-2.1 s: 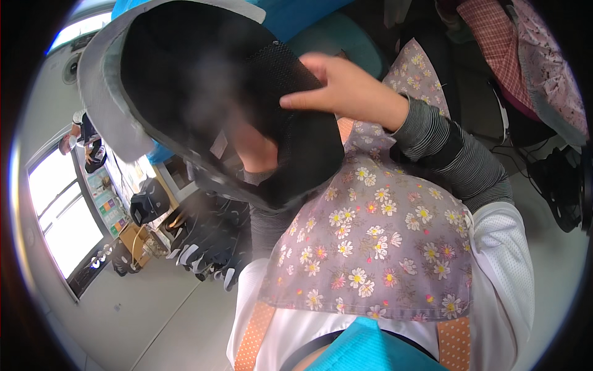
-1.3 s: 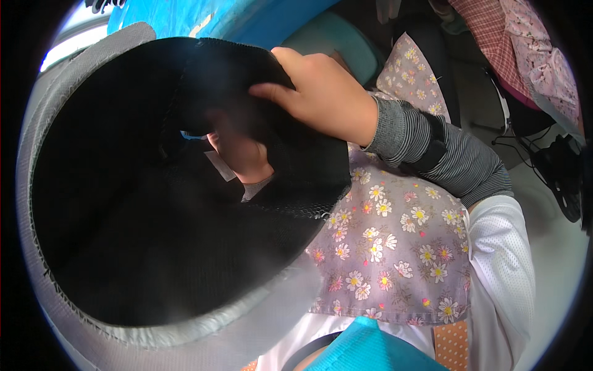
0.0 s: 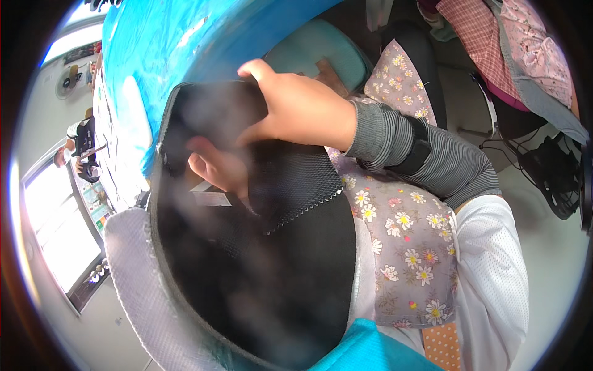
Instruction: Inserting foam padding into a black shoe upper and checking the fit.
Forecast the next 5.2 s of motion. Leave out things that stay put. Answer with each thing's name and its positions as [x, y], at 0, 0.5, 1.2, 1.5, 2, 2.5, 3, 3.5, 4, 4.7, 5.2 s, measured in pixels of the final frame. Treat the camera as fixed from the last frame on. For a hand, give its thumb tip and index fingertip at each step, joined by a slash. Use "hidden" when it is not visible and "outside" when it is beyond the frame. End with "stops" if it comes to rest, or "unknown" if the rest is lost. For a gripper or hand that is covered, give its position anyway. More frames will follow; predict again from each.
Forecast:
black shoe upper with white trim: [246, 227] [284, 200] [286, 25] [227, 59] [113, 256] [138, 223] [123, 216] [124, 207] [140, 199] [134, 203] [134, 203]
white foam padding strip: [135, 109] [135, 109] [135, 109] [135, 109] [135, 109] [135, 109] [135, 109] [135, 109] [135, 109] [137, 101] [254, 64]
left hand: [184, 137]/[207, 123] [279, 134]/[273, 107] [305, 102]/[206, 51] [225, 109]/[200, 99] [118, 243]/[127, 273] [127, 221]/[130, 234] [108, 216]/[109, 222] [113, 191]/[116, 198] [123, 195]/[122, 192] [153, 113]/[137, 121] [239, 148]/[201, 113]
right hand: [243, 129]/[261, 85] [243, 79]/[252, 65] [290, 79]/[277, 97] [304, 85]/[277, 65] [392, 27]/[380, 16] [375, 28]/[366, 26] [377, 26]/[370, 24] [365, 30]/[358, 29] [383, 33]/[376, 31] [361, 39]/[355, 39] outside

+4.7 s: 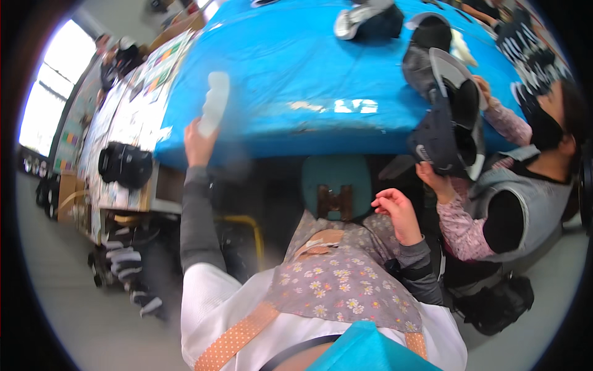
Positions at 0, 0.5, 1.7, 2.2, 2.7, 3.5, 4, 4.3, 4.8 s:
white foam padding strip: [214, 104] [341, 179] [336, 158] [361, 151] [385, 187] [386, 202] [378, 202] [362, 202] [381, 162]
black shoe upper with white trim: [423, 58] [423, 58] [423, 58] [423, 58] [423, 58] [393, 67] [347, 86] [329, 126] [321, 132]
left hand: [217, 126]/[201, 116] [290, 212]/[294, 178] [330, 177]/[315, 139] [328, 182]/[344, 130] [375, 93]/[359, 74] [378, 62]/[372, 61] [283, 68]/[293, 70] [268, 109]/[273, 104] [298, 135]/[285, 112]
right hand: [381, 197]/[377, 194] [391, 156]/[384, 143] [341, 181]/[351, 147] [348, 166]/[365, 147] [388, 192]/[394, 185] [388, 207]/[394, 201] [378, 207]/[385, 199] [365, 206]/[374, 197] [406, 176]/[406, 148]

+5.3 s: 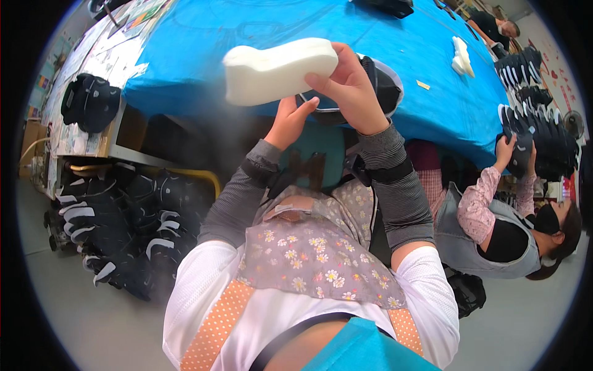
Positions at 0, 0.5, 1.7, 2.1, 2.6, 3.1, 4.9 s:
white foam padding strip: [280, 71] [360, 87] [342, 92] [335, 90] [333, 92] [328, 92] [339, 77]
black shoe upper with white trim: [371, 88] [346, 77] [349, 86] [355, 90] [371, 94] [376, 95] [378, 100]
left hand: [317, 97]/[310, 71] [328, 101]/[311, 62] [326, 91]/[311, 68] [321, 86]/[307, 76] [320, 75]/[315, 51] [318, 81]/[314, 59] [333, 91]/[349, 59]
right hand: [310, 76]/[314, 48] [378, 94]/[387, 71] [363, 97]/[365, 78] [355, 92]/[365, 71] [350, 100]/[359, 83] [345, 101]/[352, 85] [355, 85]/[353, 70]

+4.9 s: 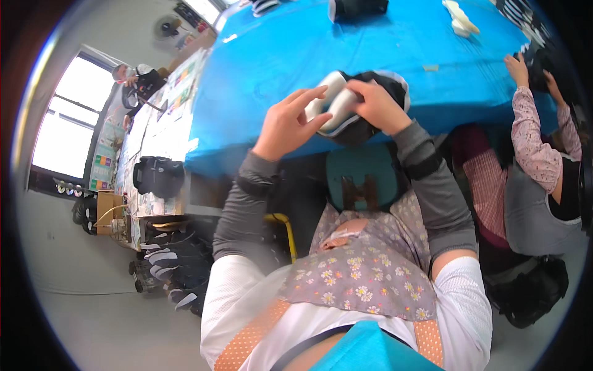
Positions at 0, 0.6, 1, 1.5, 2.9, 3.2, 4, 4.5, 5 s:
white foam padding strip: [332, 101] [328, 100] [331, 100] [329, 98] [328, 93] [329, 93] [273, 137] [234, 139] [260, 122]
black shoe upper with white trim: [361, 107] [360, 112] [362, 111] [361, 112] [366, 102] [364, 98] [336, 139] [297, 135] [315, 141]
left hand: [328, 116]/[325, 84] [321, 131]/[322, 118] [324, 131]/[330, 105] [334, 133]/[335, 117] [363, 118]/[356, 111] [369, 124]/[353, 116] [305, 181]/[287, 145] [352, 171]/[307, 140] [276, 142]/[279, 142]
right hand: [353, 101]/[346, 88] [350, 106]/[342, 91] [349, 110]/[343, 93] [352, 112]/[342, 103] [359, 98]/[342, 88] [403, 82]/[392, 77] [381, 118]/[368, 111] [344, 149]/[340, 145] [350, 168]/[359, 179]

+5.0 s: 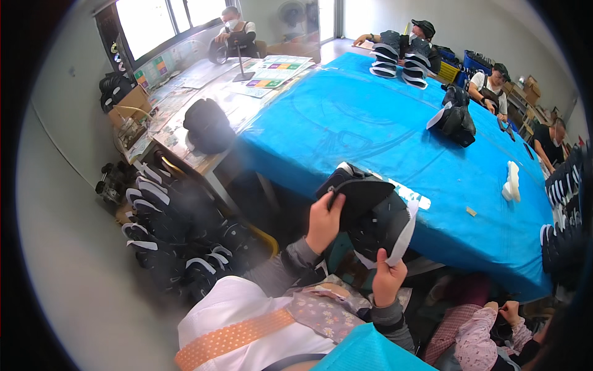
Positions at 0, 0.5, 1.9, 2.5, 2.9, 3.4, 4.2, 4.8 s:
black shoe upper with white trim: [371, 213] [375, 239] [373, 240] [394, 241] [403, 239] [384, 264] [380, 262] [371, 281]
left hand: [344, 192]/[343, 193] [306, 163]/[303, 164] [369, 232]/[342, 235] [339, 188]/[324, 208] [324, 174]/[337, 184] [353, 211]/[358, 220] [356, 215]/[356, 217] [355, 227]/[365, 218]
right hand: [380, 248]/[379, 261] [397, 293]/[405, 283] [396, 281]/[411, 263] [429, 282]/[431, 276] [445, 295]/[445, 293] [426, 305]/[433, 303] [437, 296]/[440, 297] [442, 309]/[441, 298]

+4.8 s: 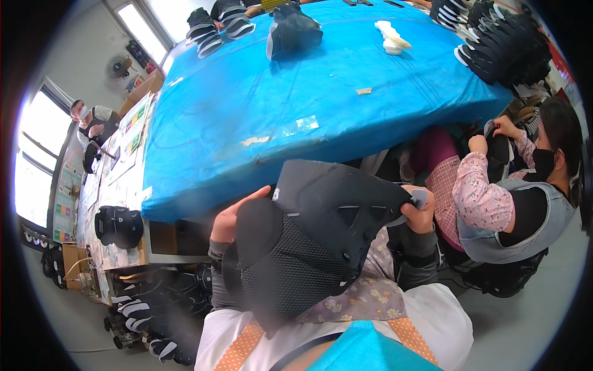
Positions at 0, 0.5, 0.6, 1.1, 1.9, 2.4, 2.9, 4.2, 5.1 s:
white foam padding strip: hidden hidden hidden [372, 202] [344, 181] [343, 192] hidden [303, 227] [288, 214]
black shoe upper with white trim: [310, 237] [313, 236] [308, 233] [387, 232] [362, 214] [359, 231] [350, 208] [343, 228] [330, 223]
left hand: [257, 206]/[265, 187] [255, 207]/[272, 198] [261, 207]/[269, 196] [282, 209]/[275, 211] [253, 190]/[249, 211] [248, 250]/[257, 158] [278, 187]/[267, 157] [308, 282]/[341, 272] [301, 281]/[341, 273]
right hand: [401, 207]/[393, 196] [398, 204]/[391, 197] [397, 196]/[390, 188] [393, 179]/[384, 173] [414, 177]/[404, 171] [414, 178]/[404, 174] [421, 184]/[412, 179] [366, 234]/[360, 214] [324, 234]/[313, 211]

